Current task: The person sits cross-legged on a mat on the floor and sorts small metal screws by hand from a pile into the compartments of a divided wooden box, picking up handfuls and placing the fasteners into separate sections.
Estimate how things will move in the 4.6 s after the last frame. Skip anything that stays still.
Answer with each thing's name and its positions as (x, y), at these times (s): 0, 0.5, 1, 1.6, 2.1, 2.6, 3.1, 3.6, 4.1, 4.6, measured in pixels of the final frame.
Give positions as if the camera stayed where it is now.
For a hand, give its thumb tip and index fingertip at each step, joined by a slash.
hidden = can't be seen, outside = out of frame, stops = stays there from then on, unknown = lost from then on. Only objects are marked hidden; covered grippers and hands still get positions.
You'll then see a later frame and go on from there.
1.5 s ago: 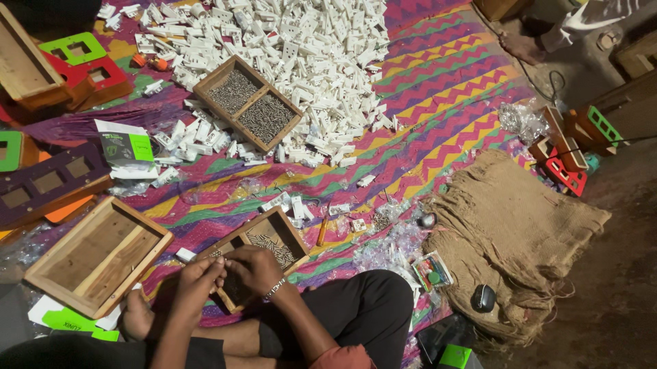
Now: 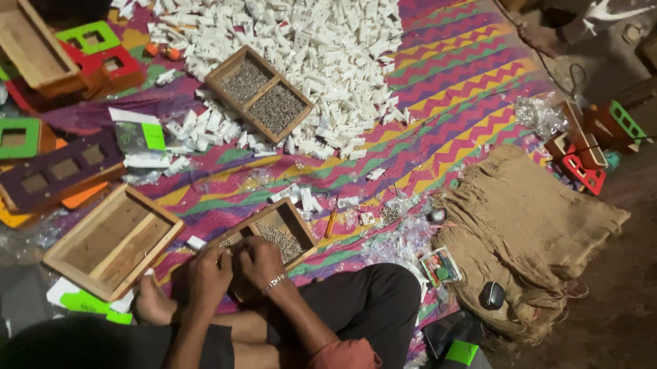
left hand: (227, 251)/(226, 249) (226, 251)/(223, 252) (222, 250)/(220, 252) (225, 252)/(224, 254) (214, 240)/(231, 240) (233, 248)/(242, 252) (232, 252)/(239, 251) (230, 252)/(237, 250) (238, 251)/(239, 252) (239, 256)/(241, 256)

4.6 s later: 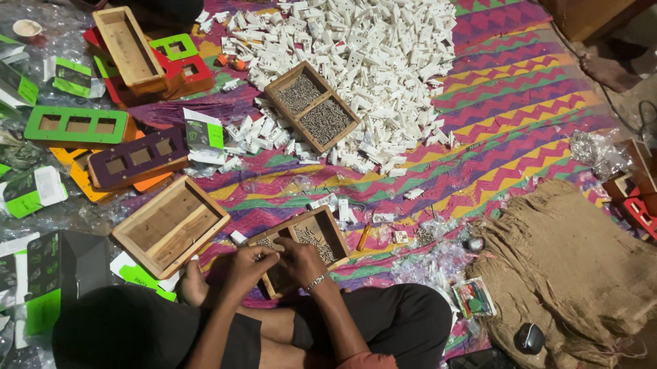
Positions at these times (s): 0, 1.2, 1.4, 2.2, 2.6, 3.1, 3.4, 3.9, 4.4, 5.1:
left hand: (277, 256)/(278, 257) (270, 249)/(269, 247) (269, 250)/(268, 248) (269, 252)/(268, 249) (267, 251)/(266, 249) (269, 251)/(267, 250) (268, 251)/(266, 249) (273, 244)/(276, 250) (262, 241)/(274, 241) (270, 249)/(273, 253)
right hand: (281, 259)/(276, 238) (285, 251)/(280, 246) (277, 254)/(275, 248) (280, 260)/(276, 246) (276, 261)/(272, 252) (276, 259)/(273, 251) (276, 260)/(272, 249) (300, 237)/(306, 237) (272, 260)/(272, 256) (273, 254)/(274, 246)

